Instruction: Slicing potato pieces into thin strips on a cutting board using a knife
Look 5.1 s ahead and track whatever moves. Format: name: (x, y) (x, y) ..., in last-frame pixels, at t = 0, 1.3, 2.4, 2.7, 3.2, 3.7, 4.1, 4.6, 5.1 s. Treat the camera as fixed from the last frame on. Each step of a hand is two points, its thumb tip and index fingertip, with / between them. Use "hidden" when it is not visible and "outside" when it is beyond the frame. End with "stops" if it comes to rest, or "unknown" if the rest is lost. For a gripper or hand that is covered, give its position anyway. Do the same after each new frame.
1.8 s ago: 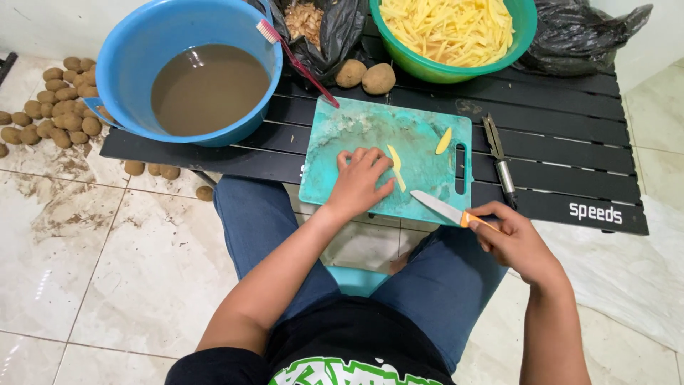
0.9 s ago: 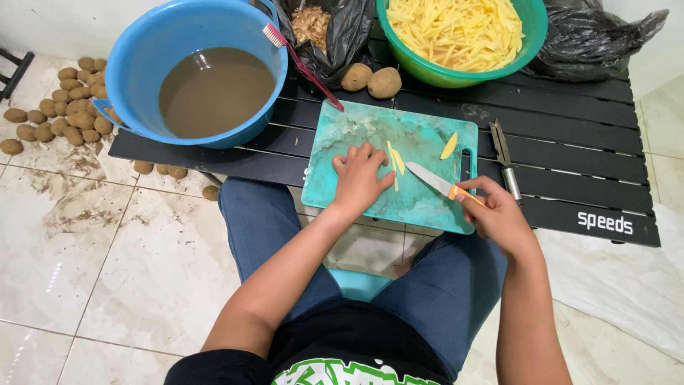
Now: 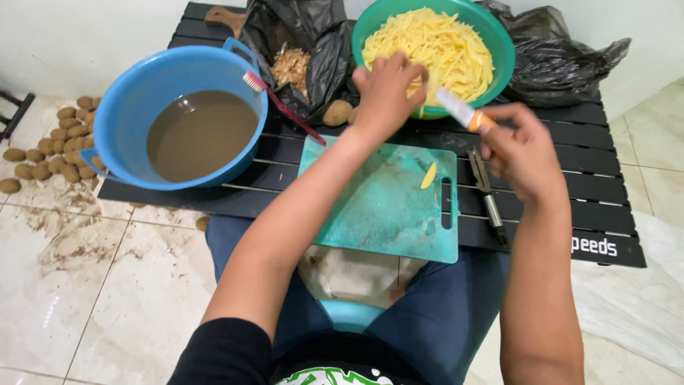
orange-handled knife: (470, 118) (505, 160) (397, 198) (395, 202) (411, 232) (394, 201) (391, 201) (401, 231) (404, 213)
small yellow potato slice: (429, 175) (429, 175) (379, 188) stops
left hand: (422, 89)/(424, 82) (415, 155)/(412, 153) (376, 181)/(367, 182) (379, 176)/(368, 183) (377, 178)/(368, 184) (381, 186)/(370, 194) (376, 185)/(371, 193) (379, 185)/(371, 193) (367, 184)/(360, 191)
right hand: (483, 128)/(481, 116) (510, 184)/(503, 158) (404, 216)/(400, 195) (399, 214)/(394, 202) (422, 253)/(415, 237) (403, 217)/(396, 201) (398, 216)/(393, 204) (410, 250)/(403, 234) (414, 230)/(408, 210)

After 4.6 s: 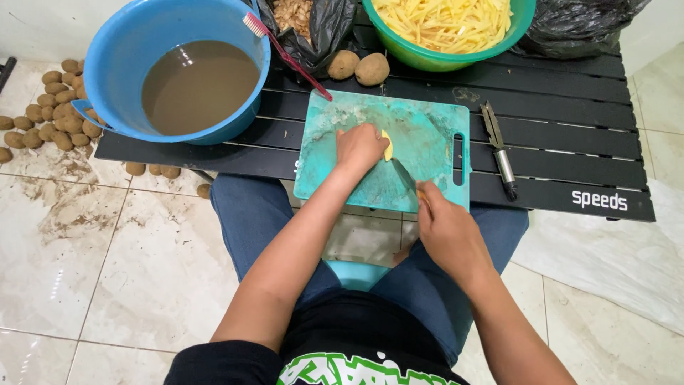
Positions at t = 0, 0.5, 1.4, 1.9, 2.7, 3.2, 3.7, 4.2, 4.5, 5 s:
orange-handled knife: (413, 186) (417, 166) (392, 156) (392, 156) (386, 156) (393, 181) (426, 184) (411, 171) (408, 170) (497, 21)
small yellow potato slice: (387, 145) (385, 145) (378, 150) (379, 147) (385, 145) (385, 145) (381, 147) (381, 147) (378, 145) outside
left hand: (387, 143)/(379, 152) (374, 142)/(368, 149) (380, 144)/(375, 153) (379, 145)/(375, 153) (380, 145)/(374, 153) (382, 146)/(373, 151) (374, 146)/(367, 147) (374, 149)/(377, 145) (370, 141)/(376, 128) (356, 130)/(359, 123)
right hand: (423, 204)/(415, 190) (427, 183)/(421, 163) (400, 177)/(395, 160) (399, 177)/(395, 160) (390, 187)/(391, 161) (400, 216)/(402, 187) (438, 206)/(435, 188) (423, 181)/(419, 170) (422, 181)/(416, 169) (502, 46)/(514, 32)

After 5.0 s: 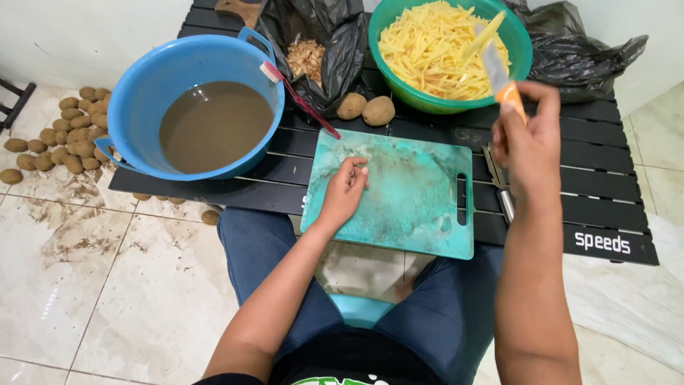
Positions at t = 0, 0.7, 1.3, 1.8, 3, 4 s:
orange-handled knife: (501, 83) (456, 152) (458, 179) stops
whole unpeeled potato: (378, 111) (378, 111) (378, 111) (378, 111) (355, 137) (238, 128)
left hand: (365, 171)/(368, 163) (366, 175)/(370, 167) (370, 180)/(371, 174) (373, 179)/(369, 172) (364, 129)/(362, 125) (247, 148)/(244, 119)
right hand: (506, 103)/(516, 91) (449, 187)/(452, 163) (468, 194)/(488, 170) (416, 167)/(421, 151) (479, 214)/(494, 203) (433, 220)/(442, 205)

